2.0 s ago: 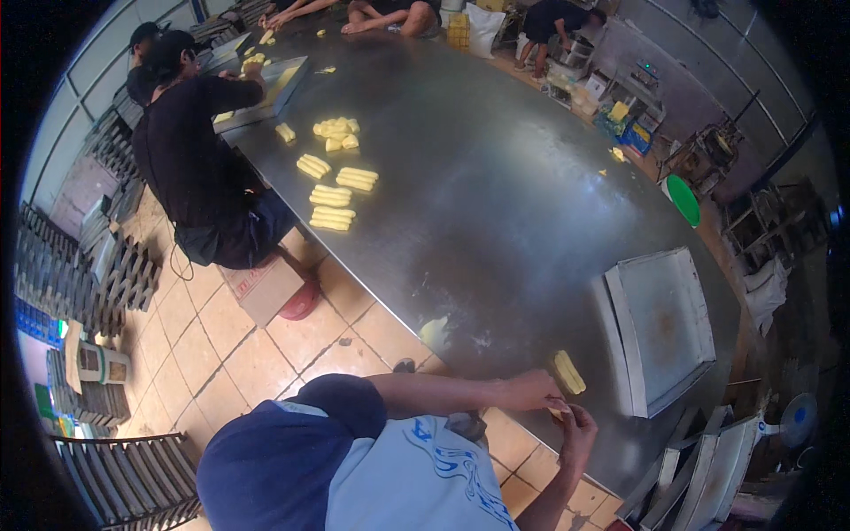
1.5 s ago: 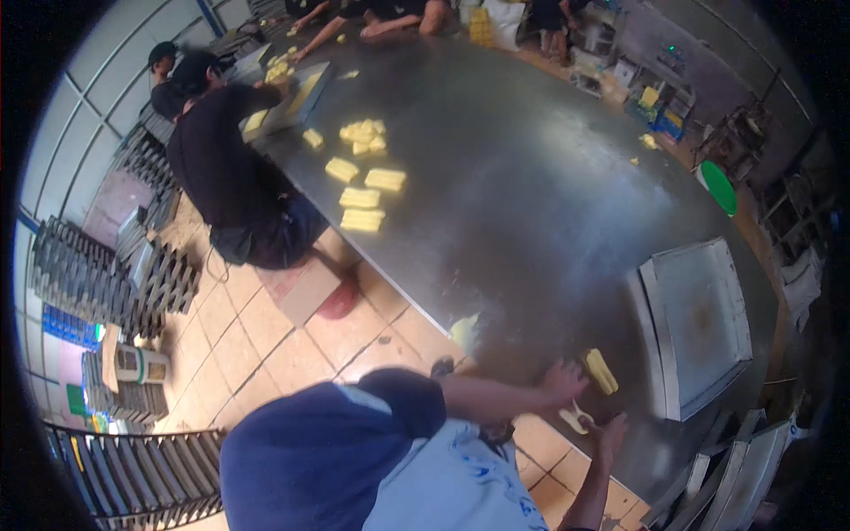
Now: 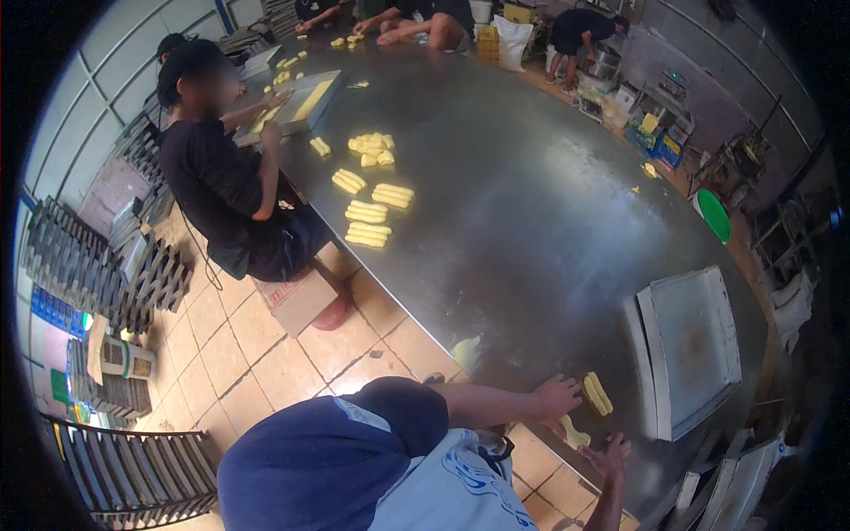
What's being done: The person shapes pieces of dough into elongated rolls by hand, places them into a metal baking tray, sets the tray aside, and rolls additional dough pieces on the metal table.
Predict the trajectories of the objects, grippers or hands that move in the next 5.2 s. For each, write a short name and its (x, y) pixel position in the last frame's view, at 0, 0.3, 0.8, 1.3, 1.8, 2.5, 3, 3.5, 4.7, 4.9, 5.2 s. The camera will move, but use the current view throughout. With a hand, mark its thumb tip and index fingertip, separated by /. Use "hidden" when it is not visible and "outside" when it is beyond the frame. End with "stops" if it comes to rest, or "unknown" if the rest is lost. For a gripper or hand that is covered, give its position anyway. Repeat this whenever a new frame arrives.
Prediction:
yellow dough roll: (575, 434) (571, 435) (574, 435) (575, 429) (572, 424) (596, 380) (590, 383) (600, 378) (398, 179) stops
pair of yellow dough rolls: (598, 393) (598, 393) (598, 393) (598, 393) (598, 393) (598, 393) (590, 392) (596, 388) (392, 186) stops
left hand: (562, 430)/(574, 398) (566, 427)/(577, 397) (572, 435)/(584, 401) (574, 422)/(583, 393) (564, 415)/(568, 401) (593, 369)/(595, 362) (576, 396)/(595, 378) (602, 370)/(593, 341) (325, 273)/(349, 276) (333, 277)/(354, 280) (416, 259)/(428, 259)
right hand: (582, 451)/(619, 433) (584, 444)/(627, 433) (577, 444)/(616, 425) (589, 435)/(618, 428) (589, 432)/(599, 430) (610, 403)/(615, 397) (590, 404)/(601, 390) (610, 391)/(617, 382) (416, 165)/(428, 156) (428, 175)/(436, 164) (459, 335)/(472, 309)

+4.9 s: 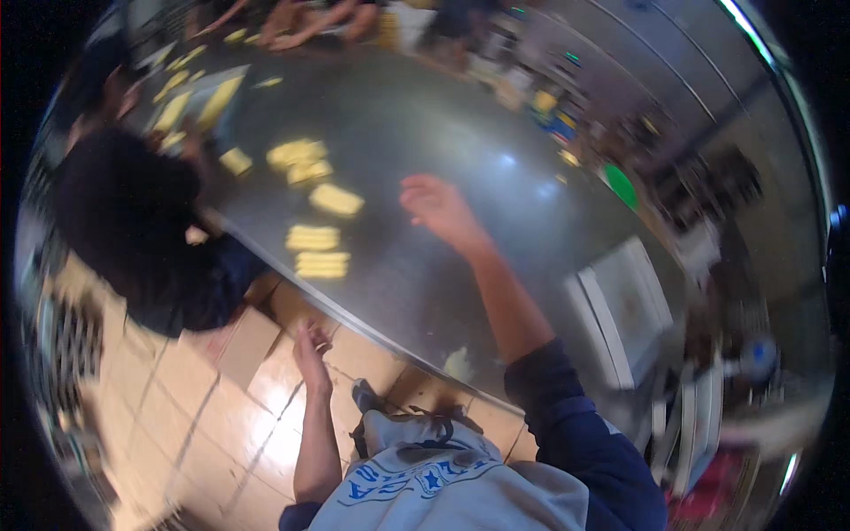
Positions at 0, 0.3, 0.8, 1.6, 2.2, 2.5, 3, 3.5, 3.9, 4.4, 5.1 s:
left hand: (301, 324)/(318, 319) (404, 291)/(411, 286) (590, 407)/(595, 379) (655, 519)/(652, 494) (663, 528)/(659, 522) (667, 527)/(662, 520) (670, 523)/(663, 515) (708, 518)/(684, 528) (718, 530)/outside (743, 509)/(728, 516) (548, 356)/(535, 358)
right hand: (408, 198)/(409, 183) (504, 366)/(504, 338) (576, 413)/(581, 392) (627, 353)/(628, 337) (617, 337)/(615, 322) (615, 341)/(612, 329) (616, 339)/(613, 327) (560, 424)/(559, 410) (555, 447)/(550, 439) (555, 432)/(551, 425) (615, 360)/(617, 360)

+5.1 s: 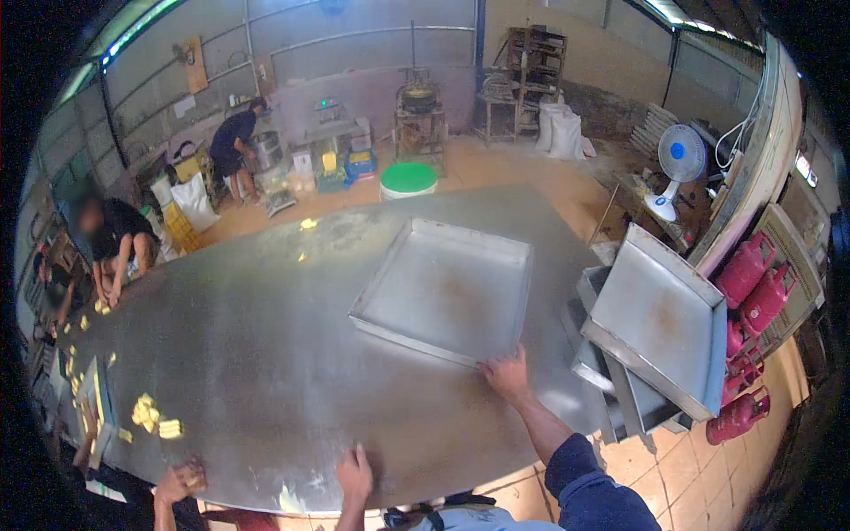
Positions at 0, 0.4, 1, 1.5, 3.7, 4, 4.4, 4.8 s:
square metal baking tray: (448, 295) (488, 238) (504, 223) stops
left hand: (360, 447)/(360, 452) (369, 461)/(359, 458) (368, 461)/(355, 455) (364, 454)/(349, 451) (252, 484)/(252, 475) (167, 427)/(152, 414) (164, 416)/(156, 410) (279, 464)/(268, 448)
right hand: (482, 368)/(488, 362) (481, 289)/(485, 293) (510, 357)/(515, 349) (612, 439)/(617, 433) (372, 451)/(368, 433) (379, 448)/(376, 432) (386, 447)/(384, 428) (289, 451)/(290, 435)

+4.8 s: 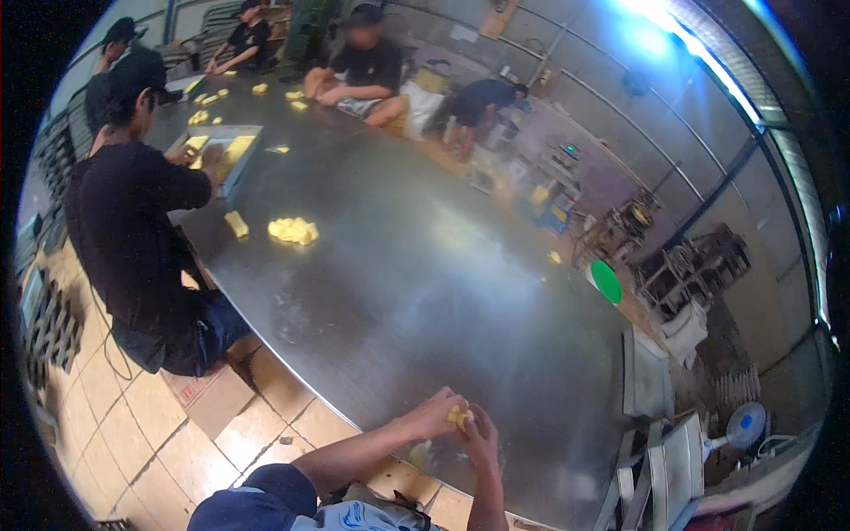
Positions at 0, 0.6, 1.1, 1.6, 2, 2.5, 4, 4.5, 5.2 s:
yellow dough piece: (458, 418) (529, 454) (523, 454) (530, 469) (521, 480) (517, 483) stops
rounded yellow dough lump: (464, 413) (539, 412) stops
small oval yellow dough lump: hidden (524, 462) (599, 449) (574, 435) stops
left hand: (458, 425)/(458, 405) (538, 455)/(533, 444) (527, 446)/(525, 444) (531, 462)/(526, 457) (527, 474)/(524, 465) (521, 482)/(522, 474) (515, 486)/(505, 461) (515, 479)/(504, 460) (508, 481)/(503, 465)
right hand: (475, 421)/(479, 407) (546, 457)/(540, 444) (601, 459)/(608, 454) (537, 480)/(546, 466) (531, 479)/(528, 471) (524, 486)/(527, 476) (514, 489)/(541, 465) (526, 486)/(555, 468) (522, 491)/(549, 470)

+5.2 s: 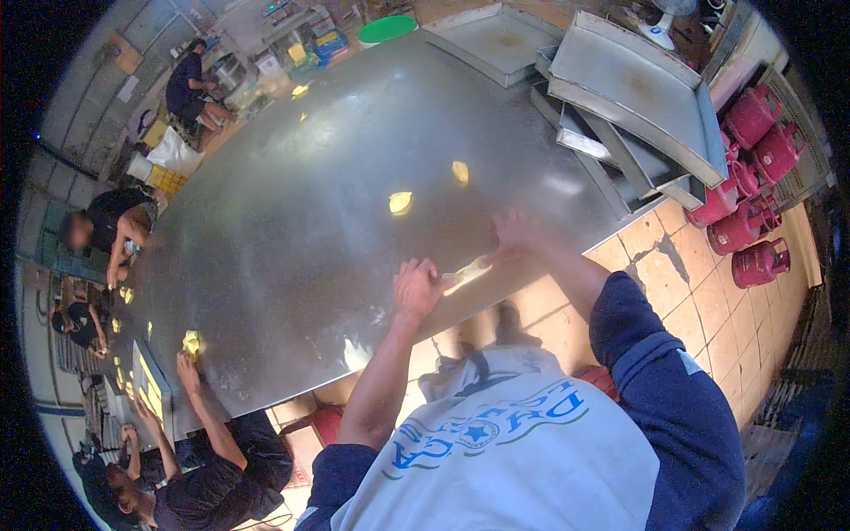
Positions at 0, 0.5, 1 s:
right hand: (488, 268)/(496, 218) (473, 263)/(478, 212) (473, 264)/(476, 217)

